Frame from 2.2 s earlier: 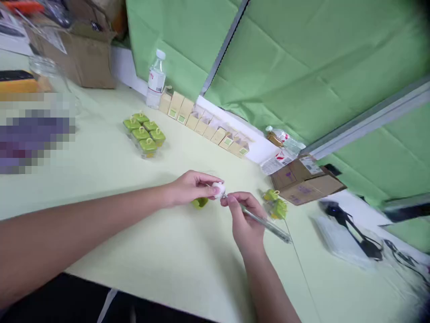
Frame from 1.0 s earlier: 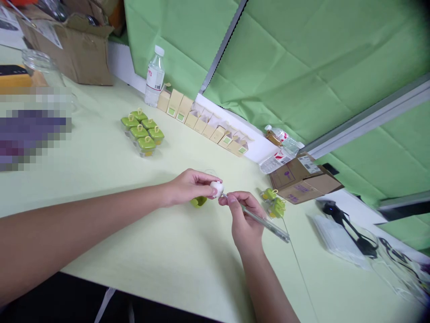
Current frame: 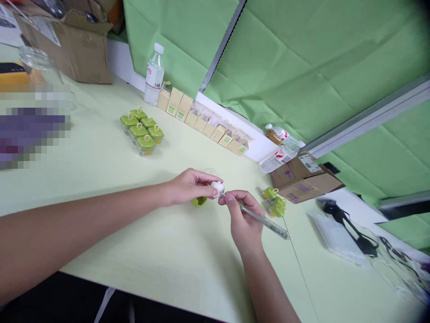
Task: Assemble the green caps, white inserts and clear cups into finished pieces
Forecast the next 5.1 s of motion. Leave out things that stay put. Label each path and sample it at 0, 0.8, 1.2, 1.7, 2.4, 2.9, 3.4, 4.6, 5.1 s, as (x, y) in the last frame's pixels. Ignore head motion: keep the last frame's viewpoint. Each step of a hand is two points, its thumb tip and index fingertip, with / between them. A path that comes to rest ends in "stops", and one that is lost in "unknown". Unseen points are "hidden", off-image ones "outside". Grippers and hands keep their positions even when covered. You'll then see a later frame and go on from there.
slim metal tool: (263, 220) (261, 223) (261, 221) (263, 217) (263, 215) (265, 200) (262, 176) stops
white insert: (218, 188) (218, 189) (218, 190) (218, 191) (218, 190) (215, 183) (214, 182) (202, 167) (192, 161)
left hand: (219, 193)/(225, 182) (220, 192)/(227, 183) (220, 193)/(226, 184) (219, 194)/(225, 184) (219, 193)/(226, 185) (219, 184)/(222, 178) (217, 181)/(220, 178) (205, 169)/(208, 166) (192, 168)/(197, 155)
right hand: (228, 195)/(225, 198) (230, 195)/(228, 196) (231, 195)/(228, 197) (230, 194)/(226, 199) (229, 196)/(226, 201) (242, 185)/(241, 191) (259, 186)/(256, 185) (203, 206)/(202, 199) (200, 208)/(201, 190)

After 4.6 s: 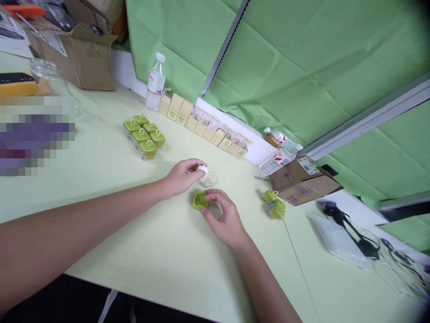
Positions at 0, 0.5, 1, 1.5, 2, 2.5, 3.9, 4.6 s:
white insert: (203, 170) (193, 165) (195, 174) stops
green cap: (200, 201) (201, 201) (200, 201) (200, 203) (200, 200) (206, 202) (216, 199) (218, 201)
small cream loop pin: hidden hidden (189, 179) (204, 187) (219, 192) (212, 198) (212, 200) (224, 193)
left hand: (206, 173)/(208, 169) (193, 172)/(197, 159) (189, 180)/(190, 175) (198, 188)/(197, 185) (205, 208)/(210, 192) (205, 204)/(209, 201) (219, 207)/(227, 193) (212, 194)/(211, 196)
right hand: (204, 209)/(203, 202) (201, 211)/(202, 193) (203, 210)/(203, 194) (211, 201)/(210, 192) (224, 195)/(221, 188) (214, 203)/(211, 203) (217, 197)/(216, 190) (219, 198)/(218, 196)

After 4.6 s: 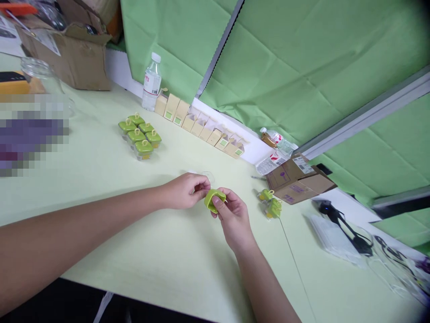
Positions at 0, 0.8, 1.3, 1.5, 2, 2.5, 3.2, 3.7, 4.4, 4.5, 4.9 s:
white insert: (191, 174) (191, 174) (191, 174) (198, 196) (219, 188) (210, 190) (203, 196) (198, 197) (203, 194) (203, 189) (205, 197)
green cap: (214, 200) (202, 174) (196, 166) (202, 175) (202, 181) (201, 189) (198, 193) (196, 195) (198, 194) (199, 190) (211, 196)
left hand: (209, 194)/(207, 196) (208, 184)/(209, 170) (209, 171)/(202, 170) (215, 181)/(210, 182) (204, 187)/(212, 174) (201, 194)/(210, 183) (204, 202)/(205, 191) (201, 203)/(202, 193) (210, 201)/(207, 193) (215, 201)/(212, 188) (217, 216)/(225, 186)
right hand: (215, 197)/(215, 196) (219, 191)/(217, 190) (199, 205)/(203, 189) (197, 203)/(200, 189) (215, 195)/(223, 182) (212, 195)/(215, 187) (204, 201)/(206, 192) (203, 202)/(198, 193) (209, 196)/(217, 187) (218, 189)/(221, 188) (214, 192)/(209, 194)

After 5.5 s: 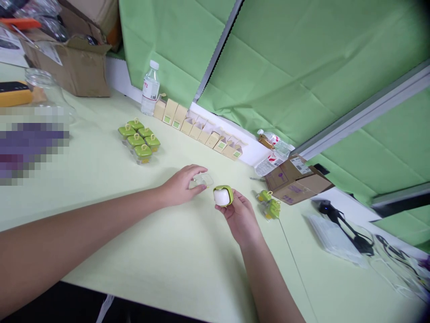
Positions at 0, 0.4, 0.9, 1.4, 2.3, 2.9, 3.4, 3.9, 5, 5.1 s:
green cap: (225, 194) (224, 191) (209, 197) (207, 200) (265, 199) stops
clear cup: (203, 180) (204, 195) (203, 202) (199, 201) (260, 205) stops
small cream loop pin: hidden (230, 187) (215, 193) (210, 191) (270, 194) hidden hidden hidden hidden hidden
green cap: (142, 151) (142, 151) (142, 151) (142, 151) (142, 151) (142, 151) (139, 149) (199, 198) (224, 192) (230, 192)
clear cup: (142, 160) (142, 160) (142, 160) (142, 160) (142, 160) (142, 160) (169, 183) (194, 205) (195, 188) (192, 179)
small cream loop pin: hidden hidden hidden hidden hidden hidden hidden (202, 193) (233, 187) hidden
left hand: (206, 187)/(209, 172) (205, 203)/(206, 193) (205, 211)/(214, 190) (205, 210)/(213, 194) (202, 203)/(210, 188) (175, 159)/(180, 141) (170, 157)/(168, 151) (205, 178)/(208, 170) (199, 197)/(204, 182) (195, 187)/(197, 172)
right hand: (229, 190)/(224, 191) (235, 186)/(229, 186) (218, 196)/(211, 192) (213, 200)/(206, 196) (270, 201)/(269, 198) (229, 194)/(227, 193) (229, 195)/(227, 195) (204, 210)/(207, 192) (233, 187)/(230, 189) (237, 187)/(235, 190)

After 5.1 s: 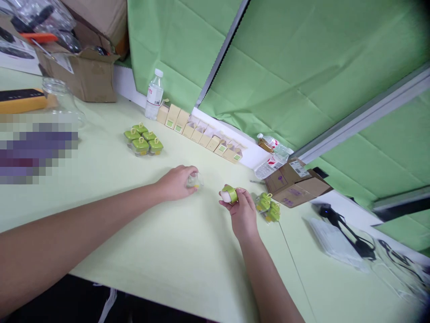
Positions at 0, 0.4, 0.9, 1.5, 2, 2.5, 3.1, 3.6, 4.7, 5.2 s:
green cap: (230, 193) (226, 190) (219, 189) (211, 190) (209, 191) (207, 193) (207, 192) (206, 194) (206, 180) (210, 176)
clear cup: (193, 181) (189, 174) (190, 172) stops
white insert: (225, 196) (220, 196) (213, 196) (207, 197) (208, 196) (205, 199) (206, 196) (205, 201) (214, 188) hidden
left hand: (196, 188)/(198, 174) (189, 179)/(190, 164) (203, 192)/(209, 187) (201, 201)/(213, 193) (204, 203)/(216, 191) (197, 203)/(217, 192) (196, 201)/(211, 196) (197, 202)/(218, 192) (204, 189)/(204, 175) (206, 185)/(208, 170)
right hand: (236, 188)/(235, 191) (224, 191)/(223, 189) (214, 191)/(211, 188) (206, 196)/(205, 194) (204, 193)/(201, 193) (204, 198)/(201, 196) (200, 193)/(198, 193) (205, 198)/(201, 197) (211, 192)/(212, 188) (213, 188)/(214, 179)

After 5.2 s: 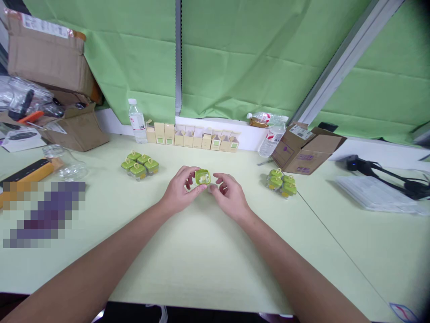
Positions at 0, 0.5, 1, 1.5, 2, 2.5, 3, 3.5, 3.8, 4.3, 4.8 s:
green cap: (202, 177) (206, 181) (203, 182) (202, 185) (201, 188) (203, 185) (213, 186) (199, 200) stops
small cream loop pin: (204, 179) (213, 181) (211, 182) (209, 185) (207, 188) (203, 184) (198, 181) (196, 178) (204, 185) (201, 186) hidden
left hand: (204, 186)/(202, 171) (207, 192)/(206, 177) (203, 182)/(205, 183) (205, 189)/(207, 184) (205, 192)/(206, 186) (202, 187)/(204, 188) (197, 179)/(193, 182) (198, 176)/(193, 180) (206, 186)/(199, 182) (201, 187)/(200, 186) (189, 173)/(187, 171)
right hand: (213, 186)/(212, 177) (214, 182)/(215, 180) (212, 181)/(213, 181) (209, 185)/(208, 184) (206, 186)/(207, 186) (207, 192)/(205, 178) (206, 190)/(211, 181) (201, 199)/(206, 200) (204, 194)/(202, 187) (216, 186)/(214, 187) (220, 184)/(216, 187)

